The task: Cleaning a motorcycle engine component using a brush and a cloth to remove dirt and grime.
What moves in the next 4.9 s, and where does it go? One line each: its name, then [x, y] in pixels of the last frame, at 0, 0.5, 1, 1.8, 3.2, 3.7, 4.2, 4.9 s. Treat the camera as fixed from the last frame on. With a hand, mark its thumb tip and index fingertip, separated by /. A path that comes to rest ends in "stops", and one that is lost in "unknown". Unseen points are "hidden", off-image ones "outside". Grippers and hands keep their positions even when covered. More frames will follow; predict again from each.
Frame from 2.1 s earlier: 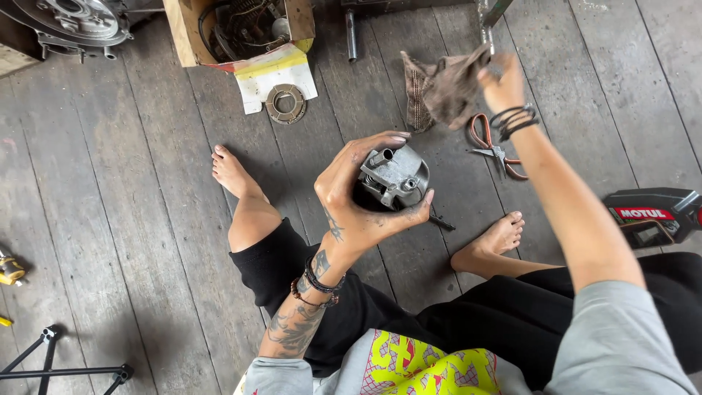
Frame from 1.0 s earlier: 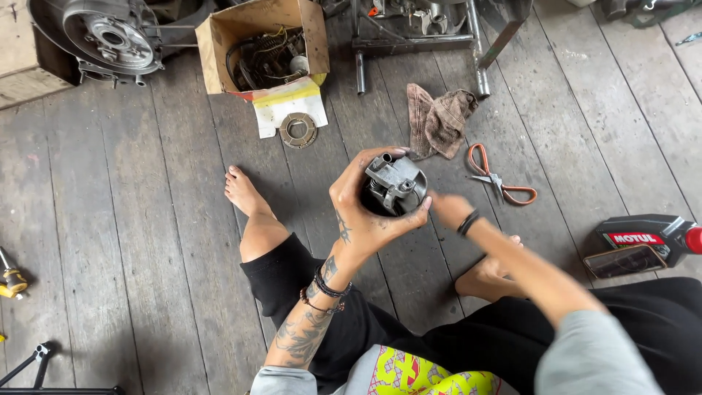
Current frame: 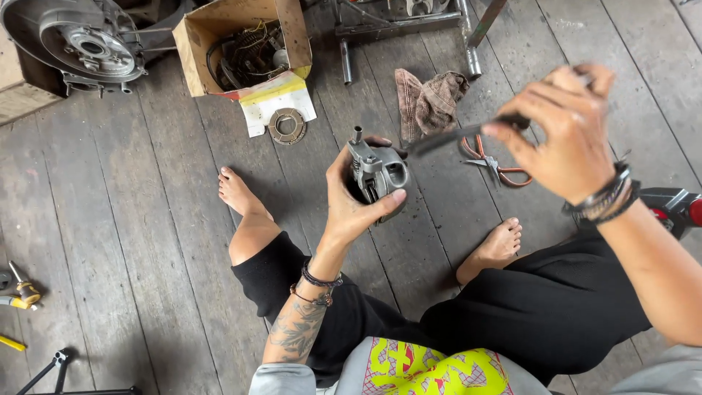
gray metal engine component: [377, 173] [348, 171] [337, 174] [359, 175] [365, 155] [365, 157] [373, 153] [430, 120]
black cleaning brush: [483, 128] [422, 167] [402, 204] [480, 148] [456, 178] [487, 164] [497, 170] [614, 143]
left hand: [404, 191]/[387, 147] [351, 164]/[338, 136] [333, 165]/[333, 136] [342, 155]/[372, 138] [338, 145]/[363, 122] [345, 143]/[364, 132] [365, 148]/[358, 141] [449, 121]/[422, 88]
right hand: [482, 126]/[500, 117] [431, 167]/[423, 165] [399, 208]/[406, 218] [497, 144]/[500, 136] [439, 190]/[472, 171] [471, 168]/[517, 158] [473, 180]/[509, 165] [590, 148]/[603, 136]

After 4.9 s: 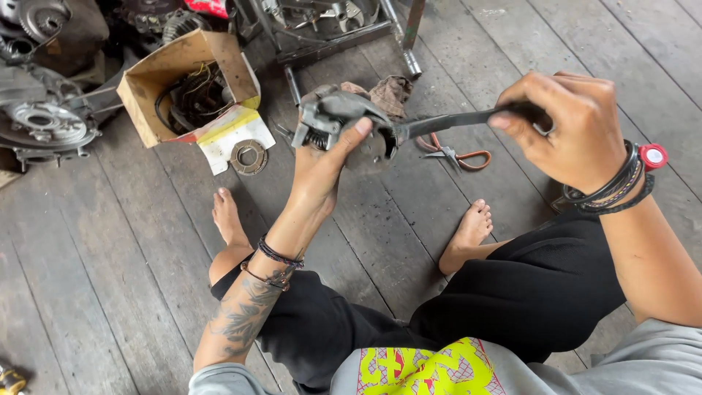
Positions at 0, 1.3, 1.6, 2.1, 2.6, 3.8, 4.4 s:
gray metal engine component: [351, 126] [406, 128] [385, 117] [365, 116] [357, 116] [363, 124] [361, 119]
black cleaning brush: [488, 115] [518, 161] [500, 149] [499, 136] [478, 147] [468, 150] [475, 140]
left hand: [364, 123]/[340, 99] [422, 118]/[395, 93] [392, 103]/[365, 79] [376, 104]/[342, 78] [375, 109]/[337, 80] [372, 111]/[331, 88] [379, 108]/[347, 93]
right hand: [491, 123]/[506, 110] [505, 175]/[541, 159] [489, 158]/[527, 158] [488, 142]/[521, 150] [470, 151]/[511, 160] [462, 159]/[501, 157] [474, 147]/[501, 149]

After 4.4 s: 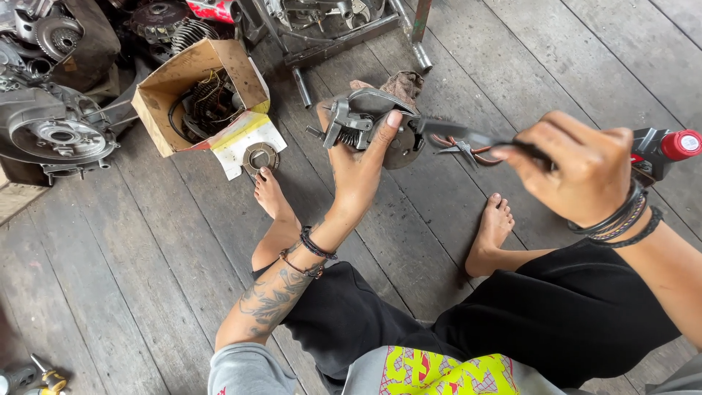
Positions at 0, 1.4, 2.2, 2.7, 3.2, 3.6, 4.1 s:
gray metal engine component: [374, 127] [361, 132] [395, 165] [391, 157] [400, 174] [394, 172] [386, 170]
black cleaning brush: [494, 142] [491, 152] [498, 142] [492, 169] [499, 154] [493, 171] [485, 176]
left hand: [391, 116]/[358, 100] [378, 132]/[355, 92] [362, 131]/[404, 126] [364, 122]/[402, 116] [393, 137]/[429, 145] [380, 135]/[421, 142] [371, 131]/[412, 148]
right hand: [492, 150]/[522, 150] [492, 164]/[505, 154] [492, 148]/[512, 150] [485, 184]/[508, 166] [492, 165]/[518, 152] [495, 189]/[509, 176] [488, 190]/[498, 175]

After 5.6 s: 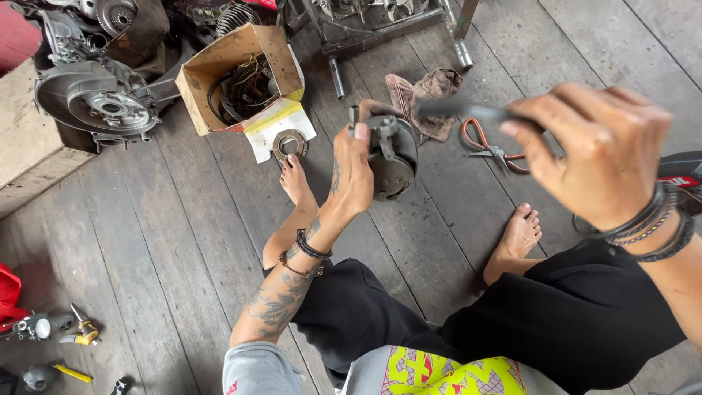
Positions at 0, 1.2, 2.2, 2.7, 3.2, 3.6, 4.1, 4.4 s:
gray metal engine component: [391, 156] [384, 166] [384, 162] [388, 157] [383, 143] [381, 142] [381, 141] [388, 142]
black cleaning brush: [507, 115] [510, 142] [513, 124] [505, 143] [495, 158] [457, 165] [438, 189] [439, 195]
left hand: [357, 121]/[397, 123] [349, 121]/[401, 126] [365, 146]/[378, 134] [373, 146]/[372, 124] [373, 144]/[366, 102] [364, 141]/[373, 112] [367, 137]/[373, 95] [375, 141]/[383, 104]
right hand: [498, 122]/[516, 115] [498, 156]/[511, 142] [499, 134]/[520, 124] [486, 151]/[517, 147] [483, 163]/[504, 159] [455, 175]/[465, 177] [440, 195]/[439, 212] [436, 198]/[432, 219]

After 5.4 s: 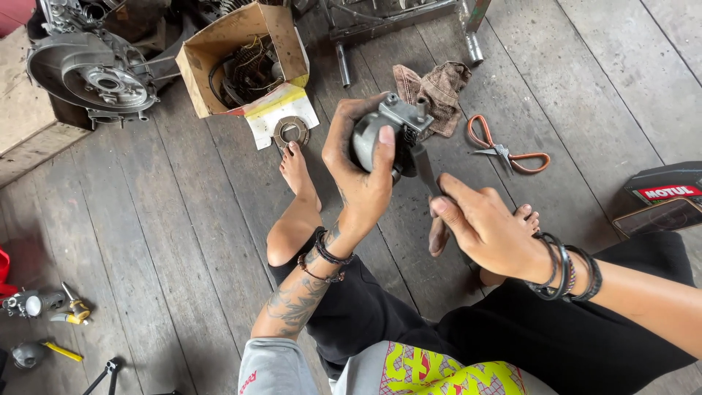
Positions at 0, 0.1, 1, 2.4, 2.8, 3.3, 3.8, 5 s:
gray metal engine component: [391, 137] [382, 133] [376, 141] [391, 145] [356, 131] [394, 157] [398, 170] [398, 186]
black cleaning brush: [437, 195] [430, 201] [444, 211] [447, 206] [457, 185] [503, 168] [453, 193] [479, 223]
left hand: [385, 125]/[384, 102] [373, 120]/[376, 99] [349, 118]/[364, 104] [366, 116]/[382, 102] [329, 95]/[357, 102] [365, 123]/[418, 114] [377, 134]/[427, 129] [389, 181]/[415, 145]
right hand: [432, 204]/[427, 217] [427, 212]/[421, 224] [441, 213]/[439, 238] [445, 205]/[441, 227] [459, 199]/[467, 198] [510, 176]/[496, 169] [466, 200]/[458, 189] [464, 204]/[466, 198]

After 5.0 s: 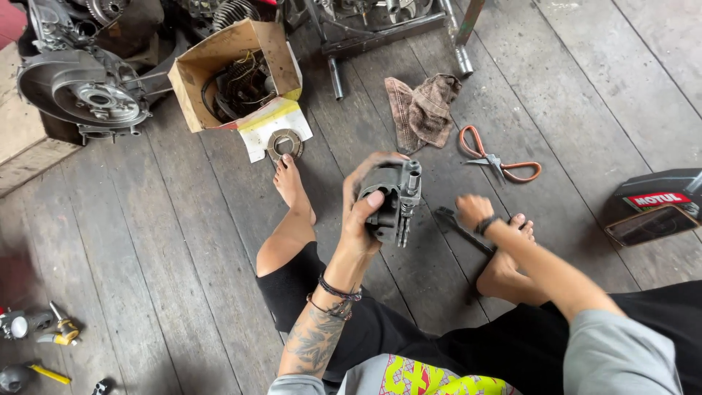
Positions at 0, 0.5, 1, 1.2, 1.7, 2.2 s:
gray metal engine component: [392, 202] [413, 186] [412, 197] [410, 199] [416, 199] [410, 198]
left hand: [381, 197]/[408, 160] [441, 193]/[420, 151] [436, 203]/[416, 168] [434, 207]/[422, 173] [441, 205]/[423, 171] [432, 202]/[416, 170]
right hand: [458, 213]/[461, 207] [484, 206]/[493, 165] [448, 194]/[464, 186] [464, 207]/[451, 195] [464, 198]/[465, 187] [457, 197]/[459, 180]

